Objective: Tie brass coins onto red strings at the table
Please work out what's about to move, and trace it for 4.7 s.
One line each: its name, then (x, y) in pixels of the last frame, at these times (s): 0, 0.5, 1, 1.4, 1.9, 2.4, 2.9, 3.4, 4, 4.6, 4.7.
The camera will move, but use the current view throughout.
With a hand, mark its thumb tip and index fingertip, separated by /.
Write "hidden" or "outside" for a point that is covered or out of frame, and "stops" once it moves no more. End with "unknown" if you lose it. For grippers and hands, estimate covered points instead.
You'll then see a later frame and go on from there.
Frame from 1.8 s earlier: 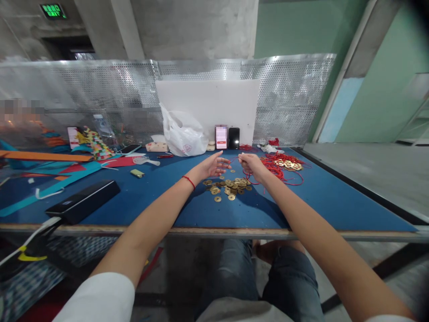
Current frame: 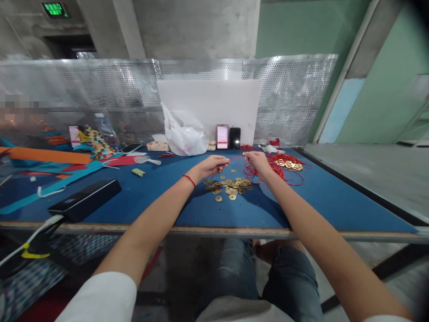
red string: (235, 160) (224, 169) (223, 169) (225, 171) (226, 170) (229, 173) (230, 172) (232, 169) stops
brass coin: hidden hidden hidden hidden (238, 180) (236, 171) (235, 166) stops
left hand: (231, 161)/(229, 164) (231, 164)/(227, 168) (232, 163)/(230, 165) (236, 165)/(233, 168) (237, 166)/(233, 169) stops
right hand: (245, 154)/(247, 160) (237, 173)/(233, 173) (237, 178)/(231, 177) (231, 185)/(233, 184) (238, 186)/(237, 185) (235, 184)/(235, 183) (237, 176)/(236, 174) (237, 163)/(238, 161) stops

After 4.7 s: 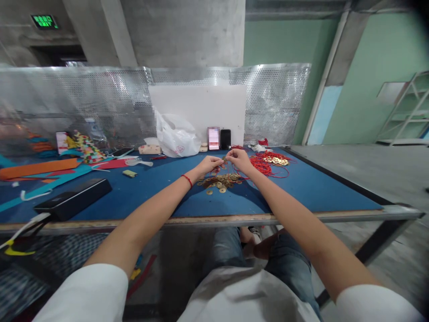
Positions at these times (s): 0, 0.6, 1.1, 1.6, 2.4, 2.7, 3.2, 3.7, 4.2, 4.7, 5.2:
red string: (223, 165) (225, 165) (225, 165) (225, 164) (223, 154) (224, 152) (222, 163) stops
brass coin: (224, 160) (225, 158) (225, 157) (223, 157) (212, 148) (208, 146) (209, 147) (218, 152) stops
left hand: (227, 161)/(225, 166) (226, 156)/(224, 166) (226, 155)/(225, 165) (225, 154)/(222, 165) (212, 146)/(214, 153) (208, 145)/(209, 151) (209, 144)/(210, 152) (219, 149)/(219, 159) (220, 151)/(220, 160) (217, 150)/(219, 158) (220, 152)/(220, 160)
right hand: (227, 158)/(227, 159) (227, 157)/(228, 158) (226, 157)/(228, 158) (224, 156)/(227, 158) (230, 149)/(226, 149) (251, 139)/(244, 135) (237, 144)/(236, 147) (226, 158)/(225, 161) stops

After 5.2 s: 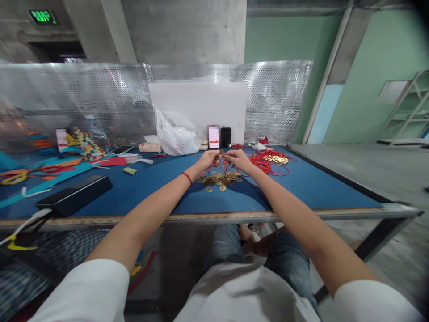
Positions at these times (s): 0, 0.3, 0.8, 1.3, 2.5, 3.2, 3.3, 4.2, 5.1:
red string: (224, 163) (224, 163) (224, 162) (224, 162) (225, 162) (225, 163) (225, 163) (226, 165) (234, 155)
left hand: (221, 149)/(220, 158) (218, 149)/(219, 157) (219, 148)/(220, 156) (221, 149)/(222, 158) (223, 152)/(223, 161) (223, 152)/(223, 161) (223, 152)/(223, 161) (224, 159)/(223, 168) (218, 156)/(217, 163)
right hand: (224, 156)/(224, 161) (224, 157)/(225, 162) (225, 157)/(224, 160) (226, 158)/(224, 161) (228, 160)/(226, 164) (228, 160)/(226, 164) (228, 159)/(226, 163) (226, 159)/(226, 164) (254, 144)/(254, 145)

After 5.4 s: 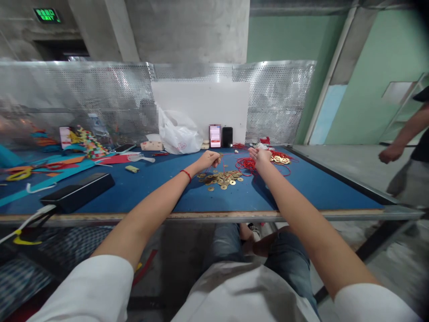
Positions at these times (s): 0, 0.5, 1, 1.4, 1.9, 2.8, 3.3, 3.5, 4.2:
red string: (235, 158) (221, 165) (230, 157) (226, 161) (226, 159) (225, 156) (226, 157) (225, 158) (229, 162)
right hand: (257, 148)/(258, 146) (222, 165)/(220, 164) (244, 141)/(242, 142) (228, 157)/(230, 163) (231, 160)/(232, 165) (233, 159)/(235, 164) (234, 157)/(236, 163) (232, 160)/(234, 165) (227, 159)/(230, 155)

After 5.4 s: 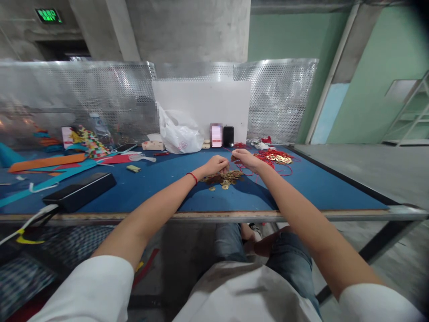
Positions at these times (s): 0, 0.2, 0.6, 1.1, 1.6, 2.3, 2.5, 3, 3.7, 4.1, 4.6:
red string: (231, 162) (229, 164) (230, 163) (236, 160) (240, 159) (229, 156) (224, 158) (226, 152) stops
left hand: (229, 162)/(227, 171) (231, 159)/(228, 168) (231, 160)/(228, 168) (225, 155)/(225, 164) (226, 157)/(226, 166) (225, 149)/(228, 156) (225, 144)/(226, 151) (227, 148)/(226, 152) (228, 156)/(226, 160) stops
right hand: (230, 155)/(232, 159) (229, 156)/(233, 160) (226, 156)/(231, 162) (248, 147)/(249, 148) (257, 145)/(258, 142) (227, 147)/(231, 155) (224, 147)/(229, 154) (224, 146)/(229, 152) unknown

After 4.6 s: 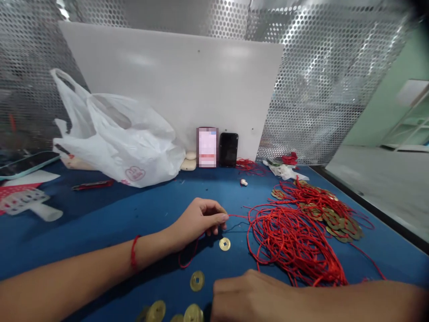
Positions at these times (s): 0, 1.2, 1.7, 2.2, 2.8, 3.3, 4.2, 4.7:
red string: (229, 216) (191, 251) (192, 249) (191, 246) (207, 228) (205, 225) stops
brass coin: hidden (221, 216) (223, 214) (221, 209) (217, 203) stops
left hand: (231, 216)/(226, 222) (227, 227)/(227, 222) (226, 217)/(226, 219) (224, 214)/(225, 213) (220, 205)/(219, 204) stops
right hand: outside (225, 214)/(229, 223) (225, 212)/(230, 221) (220, 224)/(223, 225) (243, 181)/(244, 195) (237, 183)/(232, 181) (225, 201)/(225, 203) (224, 203)/(226, 204)

